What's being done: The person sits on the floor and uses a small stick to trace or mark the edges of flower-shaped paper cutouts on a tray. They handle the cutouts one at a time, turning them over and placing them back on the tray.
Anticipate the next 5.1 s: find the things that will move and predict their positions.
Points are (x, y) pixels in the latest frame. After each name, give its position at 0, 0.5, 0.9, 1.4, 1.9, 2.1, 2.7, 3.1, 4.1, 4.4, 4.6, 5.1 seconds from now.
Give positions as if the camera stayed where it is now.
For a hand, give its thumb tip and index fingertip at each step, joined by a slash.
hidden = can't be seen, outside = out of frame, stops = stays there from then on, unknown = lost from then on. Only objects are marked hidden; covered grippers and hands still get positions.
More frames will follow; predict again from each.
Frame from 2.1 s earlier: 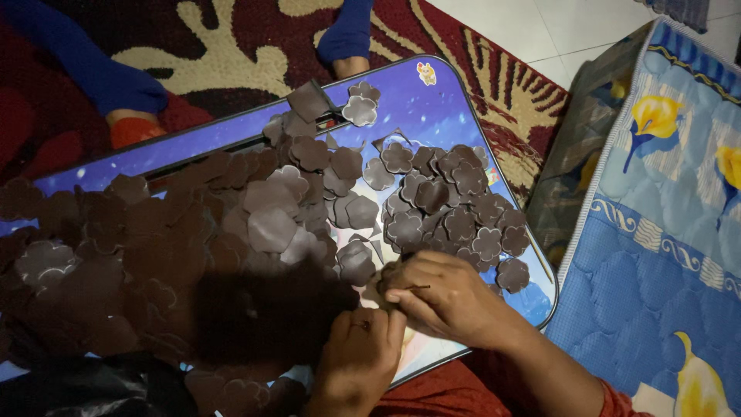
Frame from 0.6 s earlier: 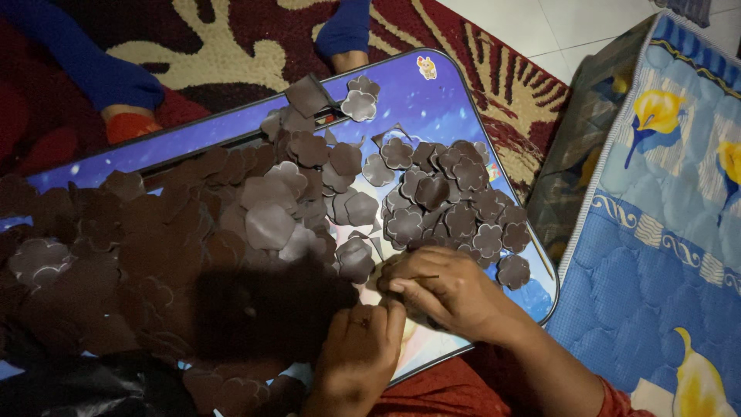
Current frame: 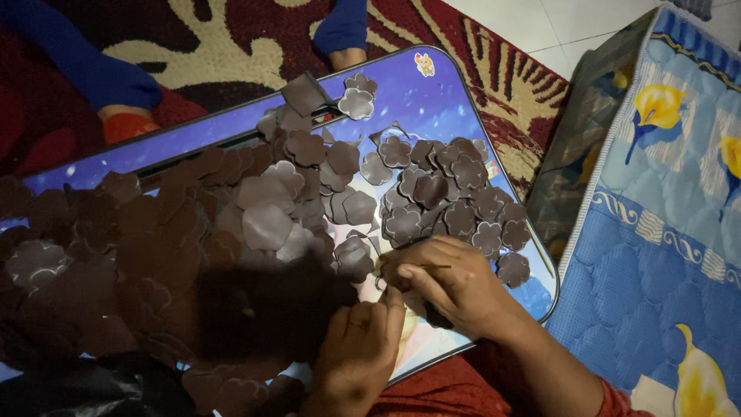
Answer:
small thin wooden stick: (428, 268) (432, 271) (431, 271) (442, 274) (443, 280) (450, 281) (458, 284) (458, 298) (454, 301) (447, 307) (444, 310) (441, 305)
left hand: (391, 321)/(389, 287) (392, 314)/(393, 287) (391, 318)/(393, 291) (386, 315)/(391, 279) (389, 318)/(391, 283) (386, 325)/(393, 282) (388, 319)/(395, 276) (384, 323)/(393, 277) (379, 317)/(395, 275) (381, 318)/(394, 276) (382, 318)/(394, 276) (376, 311)/(392, 275)
right hand: (404, 270)/(399, 268) (411, 275)/(407, 269) (408, 274)/(404, 266) (417, 275)/(418, 269) (416, 278)/(413, 272) (421, 280)/(421, 271) (428, 280)/(428, 274) (428, 295)/(430, 291) (421, 300)/(422, 295) (414, 307)/(410, 300) (411, 309)/(409, 299) (409, 303)/(403, 295)

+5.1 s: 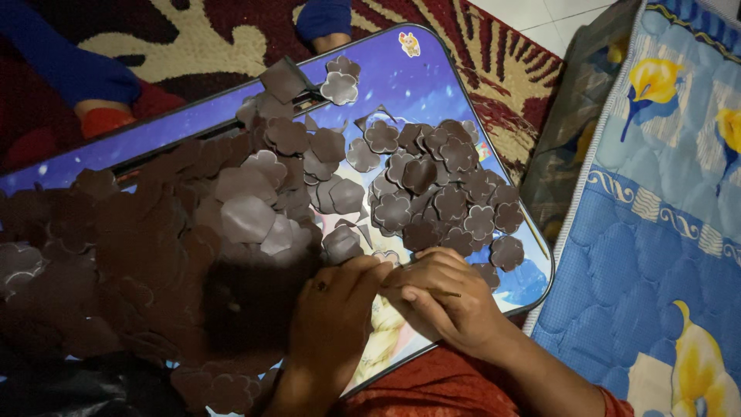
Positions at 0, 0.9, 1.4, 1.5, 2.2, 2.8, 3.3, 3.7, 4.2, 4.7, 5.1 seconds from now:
small thin wooden stick: (435, 292) (430, 295) (429, 300) (430, 298) (408, 278) (393, 263) (384, 258) (412, 255) (372, 247) (405, 239) (408, 252)
pale flower-shaped template: (386, 261) (386, 260) (387, 260) (387, 260) (386, 269) (341, 265) (339, 264) (326, 263) (330, 262) (341, 264) (385, 276)
dark brown flower-shaped paper cutout: (394, 269) (394, 269) (394, 269) (394, 269) (394, 269) (382, 260) (384, 254) (417, 250) hidden hidden hidden
dark brown flower-shaped paper cutout: hidden hidden hidden hidden (343, 243) (343, 243) (343, 243) (343, 243) (347, 240) (374, 243) (391, 276)
left hand: (371, 300)/(385, 263) (372, 294)/(385, 265) (372, 297)/(385, 263) (374, 299)/(384, 265) (389, 289)/(377, 254) (341, 280)/(325, 269) (335, 279)/(321, 263) (323, 274)/(304, 261) (327, 274)/(310, 259) (336, 274)/(324, 257) (372, 285)/(364, 271)
right hand: (404, 291)/(397, 284) (399, 293)/(397, 286) (398, 296)/(399, 282) (397, 294)/(401, 285) (450, 274)/(438, 273) (415, 278)/(397, 248) (382, 274)/(381, 242) (408, 281)/(406, 253) (365, 262)/(360, 227) (386, 256)/(380, 234) (451, 227)/(434, 222)

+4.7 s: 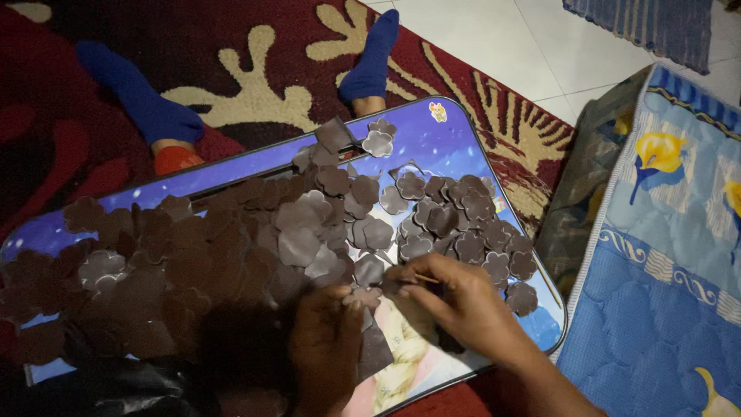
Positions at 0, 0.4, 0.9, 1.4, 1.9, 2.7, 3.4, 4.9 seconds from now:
small thin wooden stick: (424, 278) (427, 291) (430, 308) (426, 307) (435, 315) stops
pale flower-shaped template: (362, 298) (403, 313) stops
dark brown flower-shaped paper cutout: (395, 280) (409, 313) stops
left hand: (357, 308)/(347, 290) (391, 320)/(384, 306) (397, 319)/(394, 301) (390, 320)/(397, 293) (407, 341)/(402, 295) (406, 337)/(401, 294) (404, 336)/(398, 294) (404, 334)/(395, 295)
right hand: (406, 293)/(401, 272) (468, 271)/(452, 265) (423, 314)/(416, 298) (419, 312)/(416, 298) (427, 330)/(421, 294) (421, 333)/(415, 300) (418, 332)/(412, 301) (428, 331)/(418, 301)

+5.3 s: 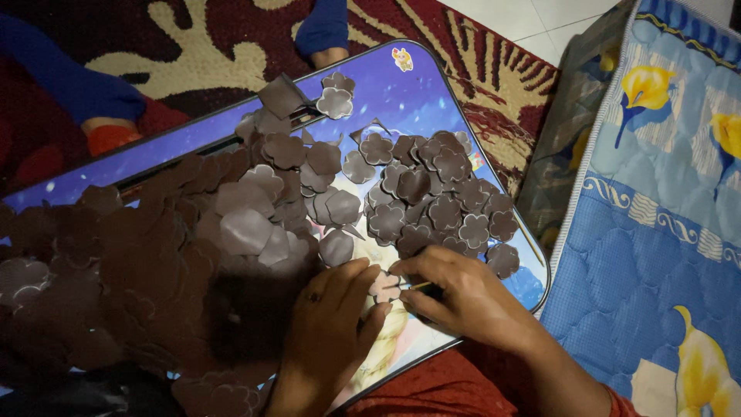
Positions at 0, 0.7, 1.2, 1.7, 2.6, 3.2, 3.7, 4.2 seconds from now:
small thin wooden stick: (417, 286) (419, 285) (418, 288) (416, 293) (414, 293) (405, 274) (515, 239) (427, 266)
left hand: (386, 307)/(373, 268) (386, 307)/(377, 268) (385, 306)/(377, 268) (384, 305)/(376, 269) (385, 302)/(377, 269) (370, 315)/(379, 290) (393, 327)/(394, 307) (419, 327)/(391, 292)
right hand: (406, 300)/(399, 270) (405, 301)/(401, 270) (406, 300)/(401, 271) (408, 304)/(399, 271) (405, 304)/(402, 276) (396, 283)/(404, 272) (489, 236)/(456, 244) (402, 280)/(389, 277)

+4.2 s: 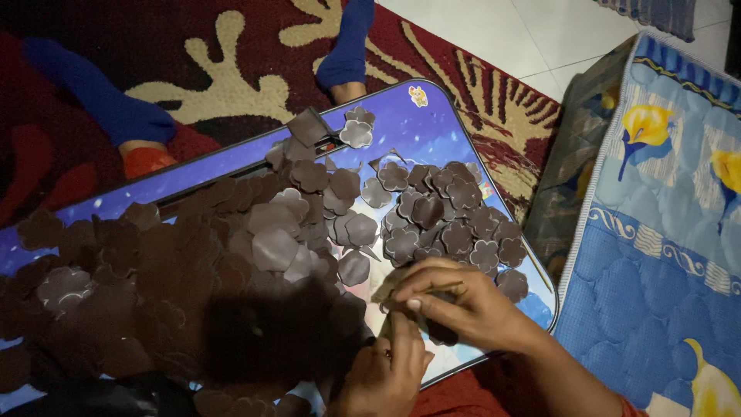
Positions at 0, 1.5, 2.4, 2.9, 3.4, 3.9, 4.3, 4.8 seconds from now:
small thin wooden stick: (438, 288) (424, 288) (432, 278) (437, 295) (442, 312) (445, 315) (453, 318) (452, 316)
left hand: (428, 350)/(400, 314) (410, 344)/(399, 317) (420, 345)/(405, 319) (423, 344)/(405, 310) (420, 352)/(405, 315) stops
right hand: (413, 301)/(400, 298) (412, 303)/(400, 297) (419, 293)/(408, 288) (425, 311)/(414, 299) (427, 311)/(421, 299) (427, 310)/(423, 298) (434, 311)/(428, 298) (434, 313)/(427, 298)

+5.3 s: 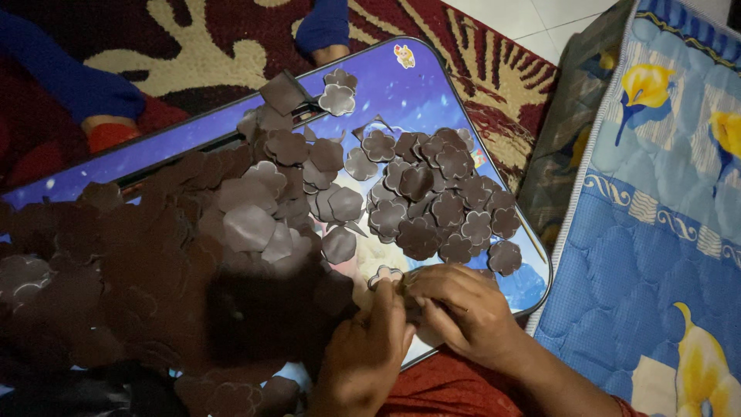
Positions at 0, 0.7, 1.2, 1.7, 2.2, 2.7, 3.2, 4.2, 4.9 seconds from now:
small thin wooden stick: (446, 303) (454, 307) (455, 311) (450, 315) (440, 307) (441, 306) (441, 310) (445, 280) (416, 276)
left hand: (414, 330)/(391, 283) (387, 308)/(388, 295) (394, 305)/(390, 293) (389, 307)/(391, 291) (379, 308)/(391, 277) (385, 300)/(388, 276) (387, 300)/(389, 276) (399, 328)/(398, 303) (425, 319)/(395, 298)
right hand: (422, 298)/(415, 285) (425, 300)/(419, 291) (426, 302)/(417, 292) (421, 310)/(414, 300) (417, 310)/(413, 296) (417, 308)/(415, 301) (416, 308)/(416, 303) (421, 292)/(415, 284) (399, 289)/(398, 288)

